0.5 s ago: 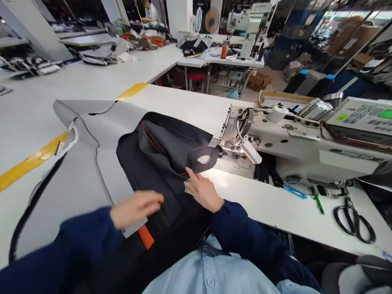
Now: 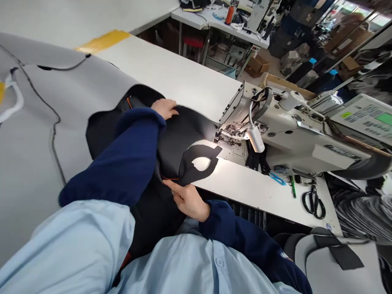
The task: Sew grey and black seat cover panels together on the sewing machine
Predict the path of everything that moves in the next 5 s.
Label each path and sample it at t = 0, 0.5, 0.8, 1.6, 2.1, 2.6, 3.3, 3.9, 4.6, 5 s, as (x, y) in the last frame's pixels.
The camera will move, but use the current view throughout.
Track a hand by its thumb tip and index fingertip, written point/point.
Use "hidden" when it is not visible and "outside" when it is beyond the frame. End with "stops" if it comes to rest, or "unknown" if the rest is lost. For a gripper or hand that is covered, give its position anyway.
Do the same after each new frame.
grey and black seat cover: (104, 139) (102, 143) (106, 159) (127, 135) (140, 131) (140, 132) (137, 142) (138, 142) (150, 134) (150, 134)
left hand: (176, 112)/(176, 106) (102, 139)/(114, 138) (151, 142)/(160, 139) (189, 149)/(192, 144) (205, 144)/(204, 143) (205, 143)/(202, 143) (206, 144)/(203, 144) (206, 141)/(201, 141) (213, 137)/(210, 139) (213, 134)/(210, 135)
right hand: (175, 195)/(162, 182) (186, 164)/(185, 167) (183, 164)/(182, 162) (211, 173)/(201, 165) (208, 158)/(204, 149) (192, 159)/(190, 151) (208, 156)/(207, 147) (208, 155)/(205, 150) (215, 151)/(211, 144) (217, 148)/(211, 142)

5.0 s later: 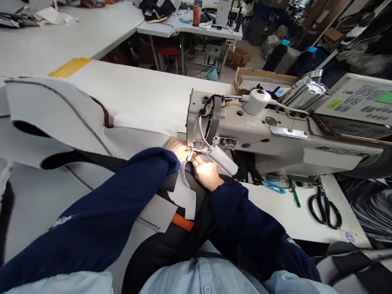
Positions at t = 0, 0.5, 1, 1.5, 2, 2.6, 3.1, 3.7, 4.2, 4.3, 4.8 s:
grey and black seat cover: (107, 171) (104, 173) (102, 175) (105, 179) (114, 172) (120, 160) (127, 153) (122, 170) (123, 151) (125, 148) (128, 143)
left hand: (190, 149)/(188, 150) (191, 149)/(190, 148) (189, 149)/(190, 150) (195, 165)/(195, 160) (183, 161)/(191, 160) (192, 161)/(191, 164) (186, 160)/(190, 162) (194, 166)/(195, 163) (190, 160)/(193, 161) (189, 161)/(193, 162) (190, 160)/(191, 164)
right hand: (196, 166)/(190, 158) (198, 168)/(190, 159) (201, 169)/(191, 162) (200, 168)/(191, 163) (203, 171)/(192, 166) (203, 169)/(193, 164) (203, 172)/(194, 164) (206, 176)/(196, 169) (203, 173)/(192, 167) stops

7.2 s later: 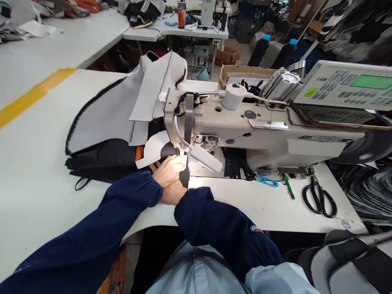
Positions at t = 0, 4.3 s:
grey and black seat cover: (132, 131) (130, 116)
left hand: (175, 169)/(180, 169) (151, 157)/(156, 149)
right hand: (150, 190)/(148, 178) (148, 159)/(150, 145)

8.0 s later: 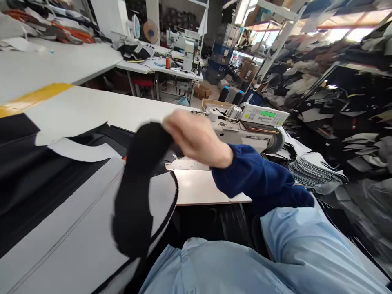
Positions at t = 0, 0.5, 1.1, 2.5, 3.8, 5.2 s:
grey and black seat cover: hidden (31, 230) (47, 222) (89, 194) (112, 193) (108, 197)
curved grey and black fabric strip: (136, 176) (130, 168) (111, 170) (126, 167) (146, 168) (146, 164)
right hand: (170, 128)/(164, 136) (159, 186)/(158, 175) (147, 195)/(144, 185) (157, 175)/(152, 172) (179, 173)/(171, 174) (177, 175)/(171, 173)

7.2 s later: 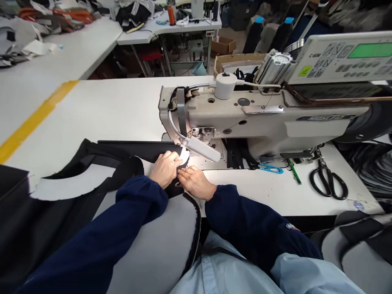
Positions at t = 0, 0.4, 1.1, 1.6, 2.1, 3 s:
grey and black seat cover: (104, 208) (104, 206) (105, 204) (107, 202) (111, 201) (112, 200)
curved grey and black fabric strip: (147, 166) (149, 165) (152, 159) (150, 154) (158, 156) (160, 154)
left hand: (176, 164)/(181, 165) (180, 163)/(182, 166) (174, 166)/(182, 166) (175, 157)/(182, 156) (183, 164)/(185, 162) (181, 166)/(183, 168)
right hand: (179, 177)/(177, 177) (181, 173)/(178, 175) (185, 175)/(181, 178) (188, 172)/(186, 175) (190, 171)/(186, 171) (194, 181)/(194, 182)

